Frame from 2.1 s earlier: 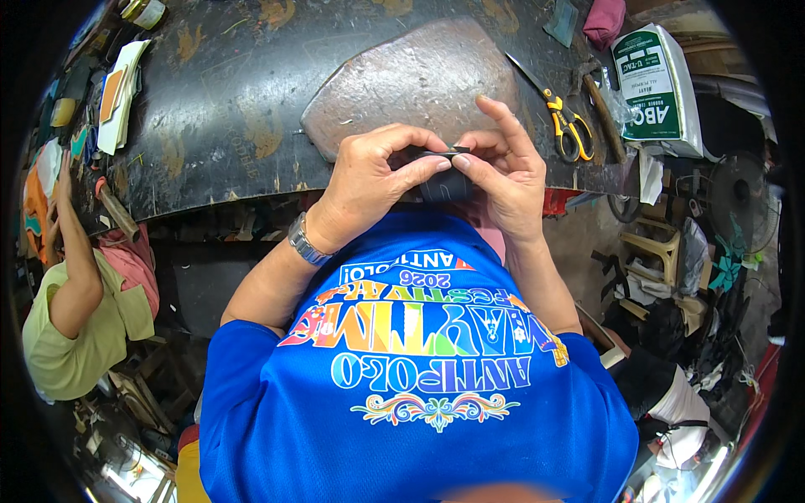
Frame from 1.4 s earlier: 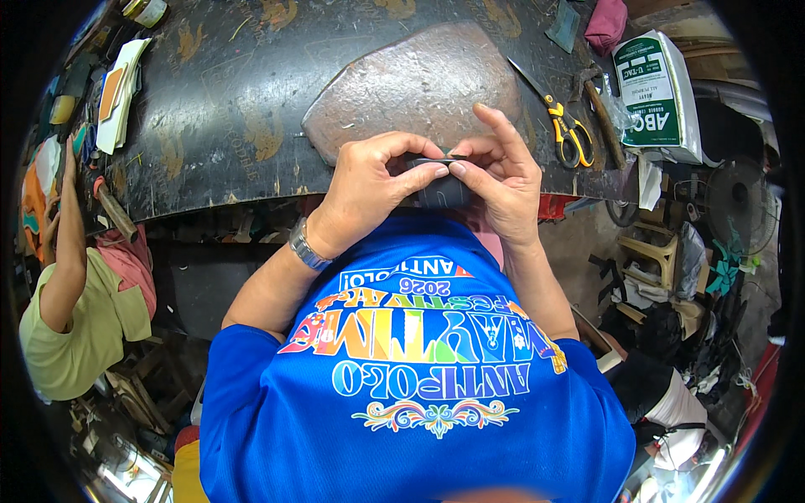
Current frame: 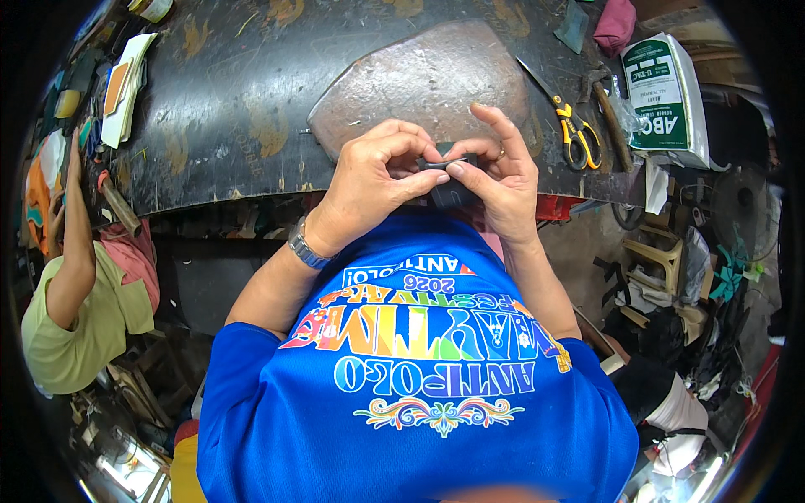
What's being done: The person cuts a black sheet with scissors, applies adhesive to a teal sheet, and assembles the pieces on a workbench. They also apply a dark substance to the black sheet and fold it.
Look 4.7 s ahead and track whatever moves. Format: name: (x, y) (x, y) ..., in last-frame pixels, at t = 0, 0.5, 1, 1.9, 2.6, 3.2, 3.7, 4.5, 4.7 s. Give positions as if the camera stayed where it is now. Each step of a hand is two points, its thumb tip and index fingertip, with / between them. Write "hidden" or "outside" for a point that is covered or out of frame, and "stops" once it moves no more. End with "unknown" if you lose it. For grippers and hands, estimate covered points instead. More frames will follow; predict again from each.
black leather piece: (450, 186) (455, 179) (451, 179) (442, 162) (440, 162) (392, 121) (414, 93) stops
wooden-handled hammer: (610, 119) (610, 119) (610, 119) (610, 119) (610, 119) (609, 121) (610, 109) (469, 69) (477, 72)
left hand: (440, 179)/(434, 158) (439, 177)/(438, 151) (436, 177)/(448, 152) (436, 178)/(439, 164) (434, 169)/(428, 153) (423, 71)/(412, 55) (422, 136)/(438, 107) (421, 129)/(428, 109) (417, 129)/(425, 111)
right hand: (453, 167)/(476, 105) (462, 165)/(488, 105) (461, 171)/(496, 106) (461, 177)/(511, 109) (463, 172)/(519, 82) (589, 100)/(593, 79) (598, 91)/(603, 80) (452, 74)/(450, 56) (459, 91)/(457, 70)

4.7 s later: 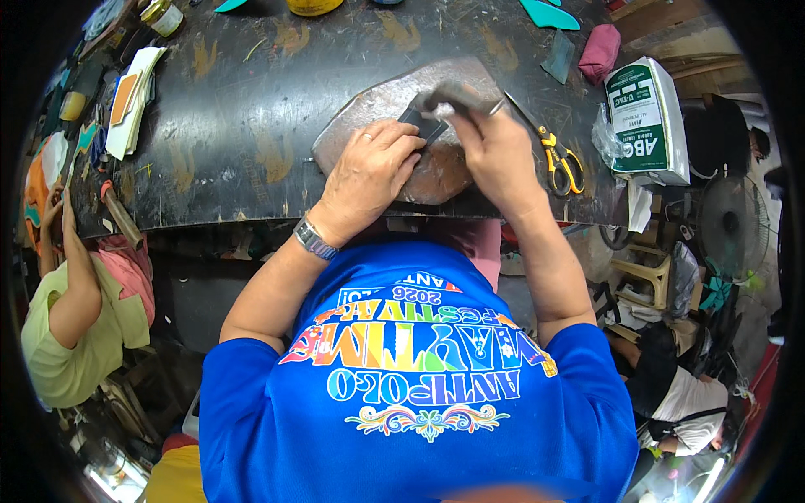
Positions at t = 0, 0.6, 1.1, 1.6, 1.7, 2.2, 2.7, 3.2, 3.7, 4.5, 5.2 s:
black leather piece: (415, 126) (402, 147) (393, 152) (376, 167) (373, 165) (452, 134) (458, 155) (427, 194) (424, 196) (423, 202) (423, 203)
wooden-handled hammer: (468, 108) (588, 112) (581, 121) (586, 136) stops
left hand: (412, 160)/(419, 144) (377, 153)/(383, 138) (335, 173)/(331, 150) (358, 200)/(337, 156) (359, 201)/(339, 158) (350, 166)/(346, 143) (379, 205)/(369, 195) (428, 179)/(429, 150) (426, 185)/(423, 161) (425, 189)/(421, 166) (428, 188)/(419, 171)
right hand: (452, 125)/(450, 105) (576, 112)/(584, 90) (571, 120)/(580, 98) (397, 157)/(354, 121) (394, 159)/(349, 129) (463, 133)/(457, 75) (470, 151)/(505, 91) (454, 167)/(480, 110) (445, 178)/(476, 115) (442, 183)/(471, 120) (444, 179)/(480, 118)

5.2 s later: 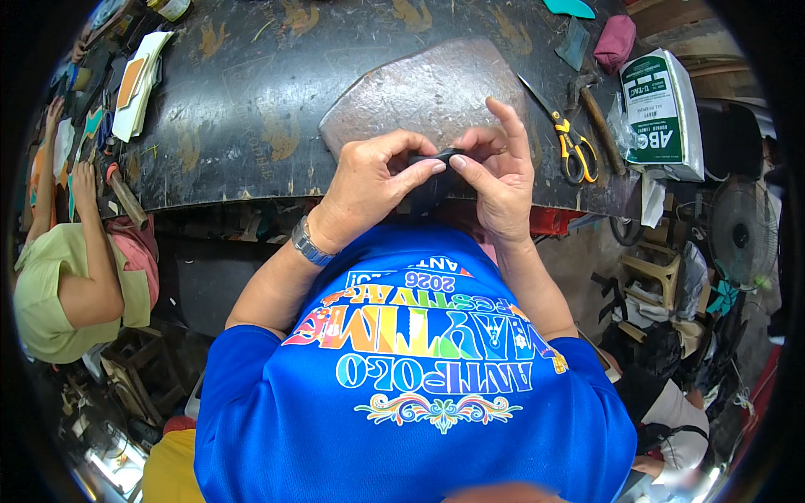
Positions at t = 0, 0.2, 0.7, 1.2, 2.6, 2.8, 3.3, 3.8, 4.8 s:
left hand: (437, 168)/(429, 150) (432, 160)/(423, 140) (435, 163)/(427, 134) (438, 167)/(437, 137) (436, 170)/(436, 151) (437, 173)/(437, 153) (428, 180)/(426, 161) (428, 186)/(425, 154) (426, 185)/(429, 169)
right hand: (454, 159)/(492, 99) (455, 163)/(502, 102) (468, 167)/(486, 113) (464, 159)/(503, 99) (450, 169)/(496, 102) (452, 168)/(495, 104) (441, 175)/(469, 113) (444, 181)/(469, 118) (445, 184)/(480, 116)

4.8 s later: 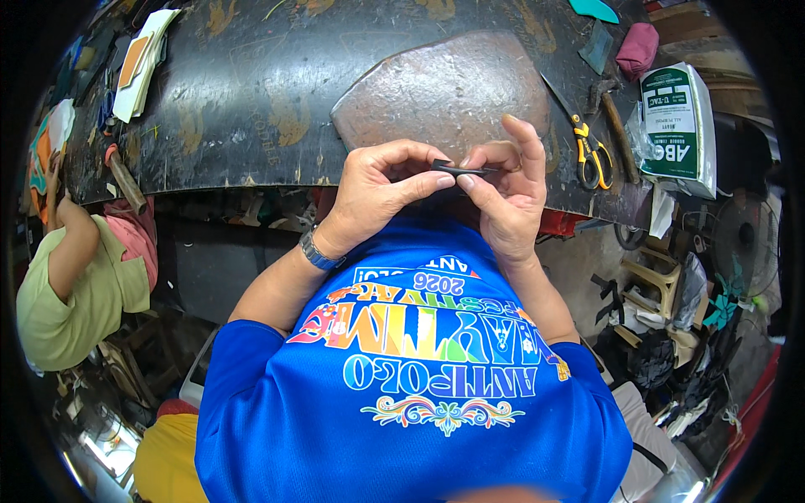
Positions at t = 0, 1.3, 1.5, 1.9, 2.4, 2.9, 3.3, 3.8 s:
black leather piece: (458, 175) (420, 124) (410, 121) (412, 124) (413, 124) (404, 128) (409, 127) (413, 117)
wooden-handled hammer: (619, 132) (619, 132) (613, 119) (598, 73) (476, 83) (582, 93) (593, 94) (604, 111)
left hand: (442, 182)/(446, 165) (418, 129)/(424, 101) (414, 131)/(421, 106) (412, 126)/(419, 106) (411, 127)/(416, 109) (382, 110)/(390, 90) (387, 133)/(396, 105) (381, 108)/(393, 100)
right hand: (463, 182)/(503, 115) (563, 109)/(583, 80) (613, 121)/(620, 100) (574, 97)/(577, 75) (471, 101)/(477, 83) (572, 107)/(583, 81) (591, 94)/(613, 65) (435, 133)/(445, 51)

